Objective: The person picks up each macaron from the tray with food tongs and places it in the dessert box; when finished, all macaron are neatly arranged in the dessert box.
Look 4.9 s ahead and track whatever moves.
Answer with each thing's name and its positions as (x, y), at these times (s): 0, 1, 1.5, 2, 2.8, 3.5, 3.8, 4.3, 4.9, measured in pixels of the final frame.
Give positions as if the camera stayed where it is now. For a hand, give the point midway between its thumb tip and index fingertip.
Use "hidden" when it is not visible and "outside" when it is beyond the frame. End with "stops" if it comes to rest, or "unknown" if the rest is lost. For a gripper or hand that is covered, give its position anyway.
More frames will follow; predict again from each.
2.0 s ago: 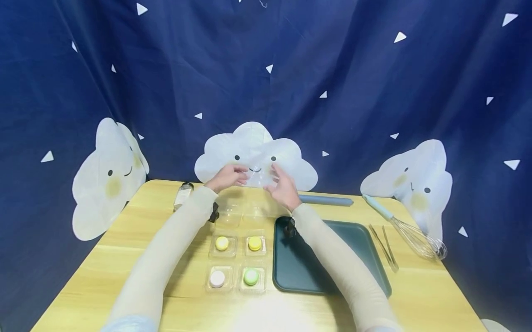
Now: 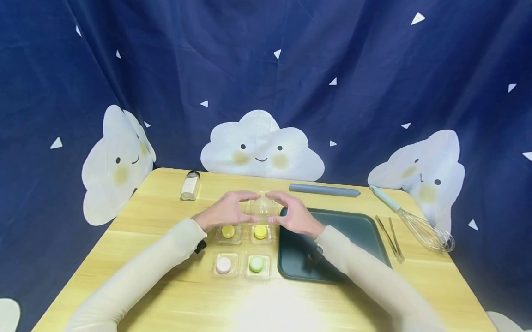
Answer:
clear plastic dome lid: (263, 207) (261, 230) stops
left hand: (258, 208) (257, 231) (258, 233) (259, 232) (259, 231) (246, 200) (232, 182) (224, 183) (227, 198)
right hand: (264, 208) (262, 230) (262, 231) (264, 232) (264, 231) (273, 206) (275, 192) (256, 187) (241, 196)

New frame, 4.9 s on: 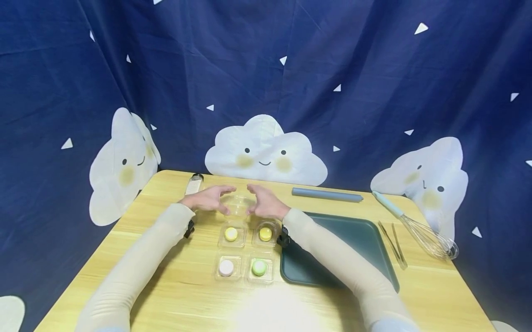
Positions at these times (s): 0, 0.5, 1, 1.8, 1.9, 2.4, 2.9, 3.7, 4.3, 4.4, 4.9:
clear plastic dome lid: (238, 206) (238, 206) (238, 207) (238, 203) (239, 201) (243, 189) (244, 190) (246, 191) (248, 193) (248, 196) (247, 217)
left hand: (231, 201) (233, 204) (234, 206) (234, 199) (235, 198) (232, 175) (235, 182) (239, 186) (243, 194) (243, 197) (243, 216)
right hand: (245, 199) (244, 201) (243, 203) (243, 200) (244, 198) (251, 186) (252, 187) (249, 189) (253, 189) (253, 194) (250, 218)

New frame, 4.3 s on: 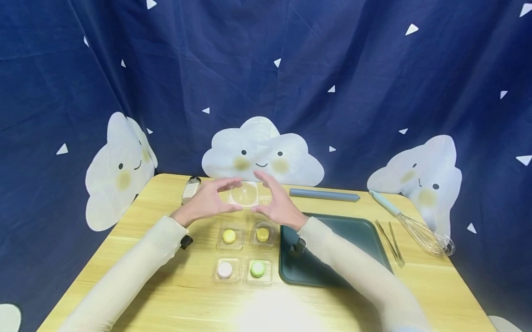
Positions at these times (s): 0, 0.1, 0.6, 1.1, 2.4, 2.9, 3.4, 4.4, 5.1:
clear plastic dome lid: (244, 195) (244, 197) (243, 218) (230, 248) (226, 265) (225, 267) stops
left hand: (239, 195) (240, 198) (240, 218) (226, 247) (223, 266) (222, 269) stops
right hand: (250, 191) (250, 195) (248, 220) (234, 248) (231, 265) (230, 268) (229, 272) stops

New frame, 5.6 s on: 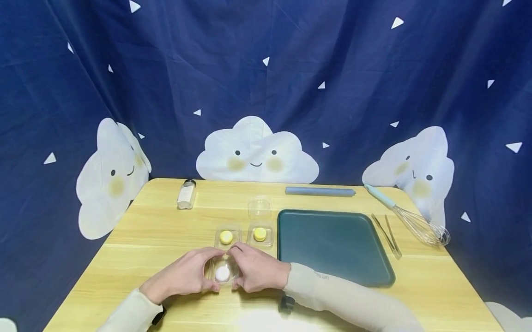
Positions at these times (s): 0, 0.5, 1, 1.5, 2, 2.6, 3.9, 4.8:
clear plastic dome lid: (258, 207) (258, 207) (258, 207) (258, 207) (258, 207) (259, 205) (259, 196) (253, 194)
left hand: (221, 272) (220, 271) (215, 256) (220, 196) (243, 186) (249, 202) (251, 197) (249, 185)
right hand: (228, 272) (229, 271) (233, 249) (249, 204) (267, 193) (266, 203) (263, 196) (258, 195)

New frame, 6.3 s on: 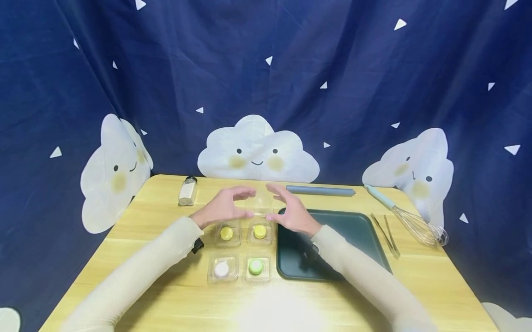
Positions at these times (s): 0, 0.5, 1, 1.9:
clear plastic dome lid: (261, 205) (258, 236) (258, 258) (256, 265)
left hand: (253, 204) (250, 237) (250, 257) (251, 268)
right hand: (264, 202) (260, 236) (259, 257) (258, 269)

